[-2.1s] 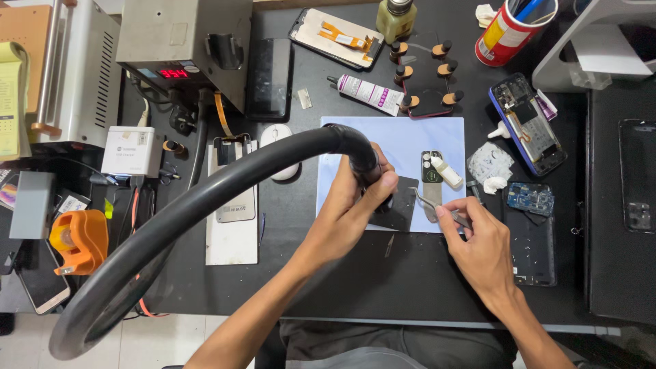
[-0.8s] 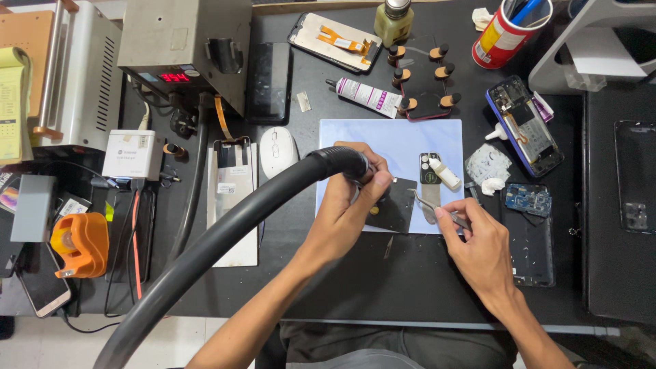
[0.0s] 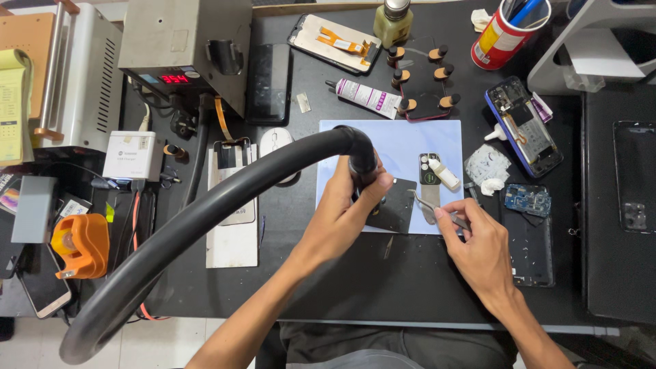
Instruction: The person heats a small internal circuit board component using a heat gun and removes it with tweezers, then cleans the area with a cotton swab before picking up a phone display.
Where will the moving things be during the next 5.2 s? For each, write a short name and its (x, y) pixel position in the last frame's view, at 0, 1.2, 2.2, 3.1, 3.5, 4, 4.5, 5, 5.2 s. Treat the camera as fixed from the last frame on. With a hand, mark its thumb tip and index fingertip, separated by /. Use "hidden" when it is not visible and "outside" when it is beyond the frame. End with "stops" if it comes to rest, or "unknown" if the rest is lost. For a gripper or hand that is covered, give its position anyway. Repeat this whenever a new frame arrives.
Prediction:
curved metal tweezers: (438, 210) (437, 212) (430, 214) (430, 214) (431, 214) (431, 215) (430, 215) (412, 221) (410, 221)
left hand: (389, 180)/(380, 170) (379, 168)/(371, 165) (382, 171)/(376, 172) (389, 180)/(378, 169) (380, 172)/(370, 171) (393, 184)/(384, 178) (390, 180)/(379, 170) stops
right hand: (439, 214)/(446, 211) (437, 215)/(445, 211) (430, 217)/(439, 214) (431, 217)/(439, 214) (432, 217)/(440, 214) (432, 217)/(440, 213) (429, 218)/(438, 216) (410, 225)/(419, 222) (408, 225)/(418, 222)

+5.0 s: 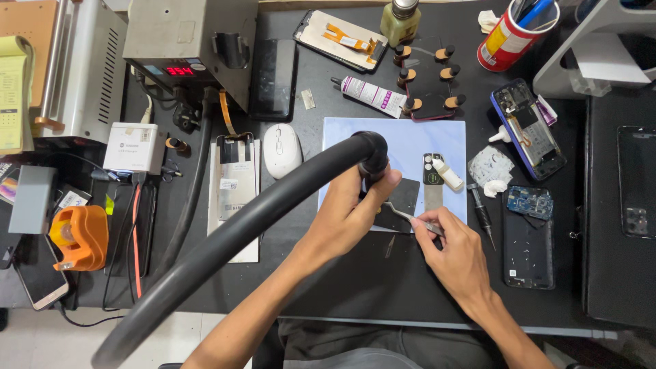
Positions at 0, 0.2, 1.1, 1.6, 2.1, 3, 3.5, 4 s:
curved metal tweezers: (416, 220) (414, 220) (411, 220) (417, 220) (416, 220) (411, 219) (410, 220) (441, 211)
right hand: (414, 224)/(424, 221) (413, 224)/(422, 222) (407, 223)/(414, 220) (415, 222)/(423, 221) (415, 223)/(425, 222) (408, 223)/(417, 220) (409, 223)/(418, 220) (435, 216)/(449, 208)

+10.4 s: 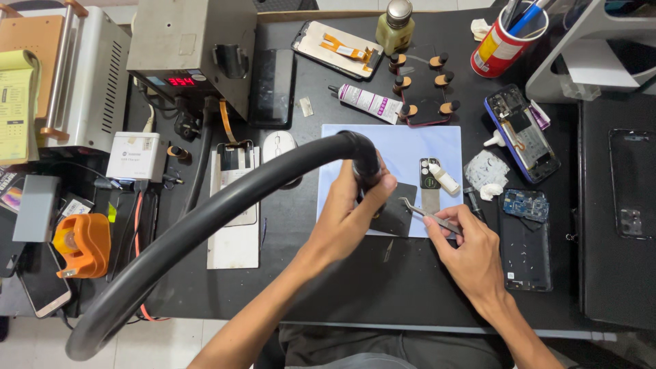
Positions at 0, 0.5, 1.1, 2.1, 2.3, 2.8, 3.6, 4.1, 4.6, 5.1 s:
curved metal tweezers: (433, 216) (433, 216) (433, 216) (413, 222) (409, 222) (406, 222) (415, 219) stops
right hand: (427, 222)/(440, 218) (427, 222)/(440, 218) (426, 222)/(440, 218) (408, 226)/(422, 225) (404, 226)/(419, 225) (400, 227)/(412, 224) (410, 225)/(423, 223) stops

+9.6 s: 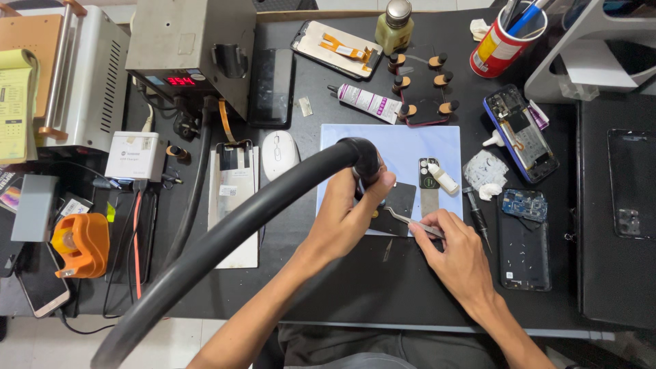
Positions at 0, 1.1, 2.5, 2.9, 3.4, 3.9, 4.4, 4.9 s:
left hand: (394, 177)/(383, 178) (384, 173)/(375, 165) (390, 177)/(382, 171) (390, 176)/(380, 167) (388, 174)/(378, 167) (387, 172)/(376, 175) (393, 179)/(383, 174) (392, 175)/(383, 176)

